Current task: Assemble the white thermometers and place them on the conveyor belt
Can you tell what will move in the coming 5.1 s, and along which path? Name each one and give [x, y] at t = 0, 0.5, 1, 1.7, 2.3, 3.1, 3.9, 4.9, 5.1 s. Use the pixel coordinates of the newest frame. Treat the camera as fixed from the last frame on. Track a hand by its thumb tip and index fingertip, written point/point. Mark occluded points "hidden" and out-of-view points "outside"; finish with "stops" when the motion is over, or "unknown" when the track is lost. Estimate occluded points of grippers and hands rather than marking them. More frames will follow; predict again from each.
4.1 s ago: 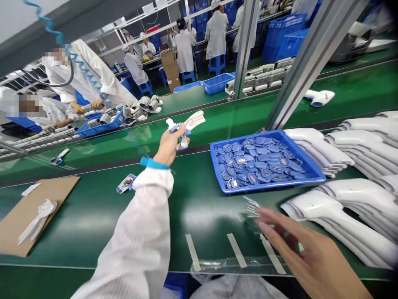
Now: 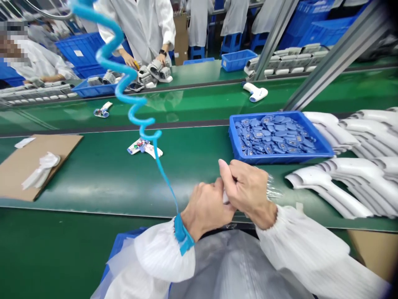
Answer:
thermometer body with circuit board: [225, 194] [226, 194] [230, 182] [195, 150] [214, 151] [229, 163] [222, 180] [215, 170] [210, 159]
white plastic half shell: [226, 199] [226, 198] [230, 189] [196, 147] [214, 158] [234, 166] [221, 184] [215, 174] [211, 163]
small blue battery cover: hidden hidden hidden hidden [248, 154] [247, 169] [234, 198] [231, 172] [230, 168]
left hand: [234, 197]/[229, 191] [237, 198]/[235, 190] [240, 196]/[233, 185] [186, 164]/[186, 160] [216, 160]/[212, 157] [234, 170]/[231, 169] [198, 156]/[201, 173] [204, 154]/[205, 165] [193, 163]/[190, 157]
right hand: [221, 162]/[230, 186] [221, 167]/[233, 187] [225, 162]/[231, 178] [250, 137]/[249, 141] [250, 153]/[241, 148] [241, 168]/[236, 162] unknown

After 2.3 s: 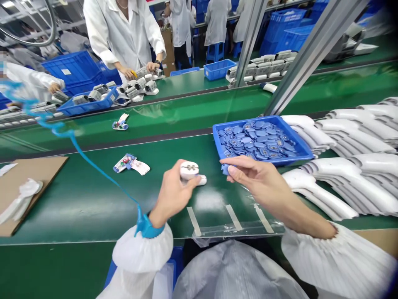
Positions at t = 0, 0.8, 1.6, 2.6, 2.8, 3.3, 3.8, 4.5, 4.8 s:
thermometer body with circuit board: [191, 169] [207, 180] [198, 202] [194, 189] [187, 179] [196, 88] stops
thermometer body with circuit board: [121, 123] [121, 123] [121, 123] [121, 123] [121, 123] [150, 109] [171, 99] [206, 193] [203, 198]
white plastic half shell: [192, 176] [212, 183] [199, 206] [196, 193] [188, 183] [196, 88] stops
small blue battery cover: [225, 169] [227, 183] [219, 214] [216, 186] [215, 181] hidden hidden hidden hidden
left hand: [199, 176]/[195, 172] [215, 184]/[214, 183] [180, 173]/[185, 190] [187, 169]/[189, 180] [177, 180]/[174, 173] unknown
right hand: [225, 169]/[219, 163] [222, 183]/[217, 177] unknown

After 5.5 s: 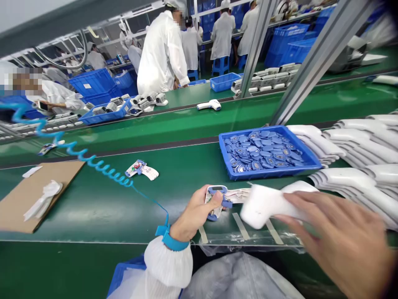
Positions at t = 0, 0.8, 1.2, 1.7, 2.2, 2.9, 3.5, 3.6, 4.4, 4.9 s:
thermometer body with circuit board: [225, 198] [227, 201] [235, 205] [215, 208] [210, 222] [209, 206] [210, 199] [209, 202] [189, 189] [188, 187]
white plastic half shell: hidden [231, 214] [232, 213] [216, 215] [214, 226] [213, 211] [215, 203] [213, 206] [190, 193] [188, 192]
left hand: [224, 191]/[224, 196] [232, 218]/[221, 194] [218, 214]/[214, 195] [229, 223]/[221, 212] [219, 221]/[215, 211] [220, 212]/[213, 208] [225, 208]/[216, 200] [221, 207]/[215, 199] [187, 197]/[183, 185] [183, 173]/[188, 178]

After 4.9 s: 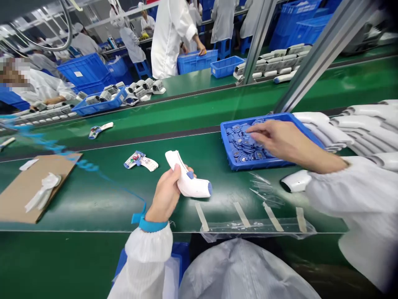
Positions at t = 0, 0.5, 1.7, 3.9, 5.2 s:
thermometer body with circuit board: [188, 178] [222, 173] [224, 195] [209, 106] [209, 106]
thermometer body with circuit board: [100, 130] [100, 130] [100, 130] [154, 106] [231, 190]
white plastic half shell: [188, 183] [223, 178] [225, 198] [209, 106] [209, 106]
white plastic half shell: [298, 180] [298, 180] [298, 180] [298, 180] [317, 184]
left hand: [183, 163]/[188, 168] [224, 183]/[223, 172] [213, 173]/[207, 189] [147, 115]/[143, 118] [222, 182]/[219, 185]
right hand: [252, 134]/[245, 133] [238, 163]/[227, 163] [226, 198]/[232, 204] [235, 170]/[229, 161] [306, 189]/[315, 183]

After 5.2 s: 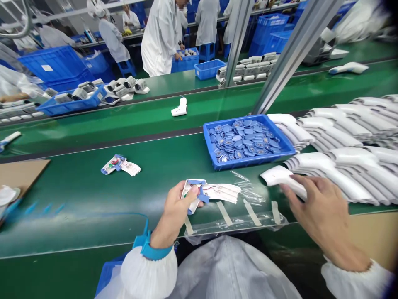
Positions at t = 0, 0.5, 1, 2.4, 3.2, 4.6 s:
thermometer body with circuit board: [208, 193] [209, 191] [205, 190] [181, 203] [170, 181] [195, 177]
white plastic half shell: [287, 179] [243, 194] [207, 198] [188, 204] [171, 183] [197, 182]
left hand: [203, 184]/[202, 187] [208, 185]/[212, 186] [213, 203]/[204, 194] [198, 206]/[193, 200] [178, 179]/[173, 180] [199, 187]/[197, 169]
right hand: [278, 184]/[286, 179] [256, 201]/[257, 189] [209, 192]/[207, 181] [183, 183]/[189, 191] [219, 151]/[217, 155] [205, 178]/[205, 173]

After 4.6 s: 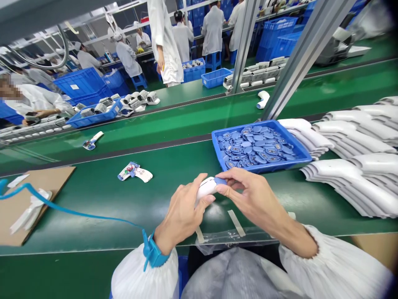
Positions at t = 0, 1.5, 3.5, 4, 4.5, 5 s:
thermometer body with circuit board: [206, 184] [197, 209] [198, 104] stops
thermometer body with circuit board: [93, 140] [93, 140] [93, 140] [126, 140] [170, 140] [221, 208]
white plastic half shell: [207, 189] [199, 213] [198, 104] stops
small blue battery cover: [220, 181] hidden [190, 99] stops
left hand: [210, 195]/[207, 176] [186, 179]/[186, 197] [149, 143]/[147, 147] unknown
right hand: [215, 186]/[216, 181] [198, 214]/[202, 222] unknown

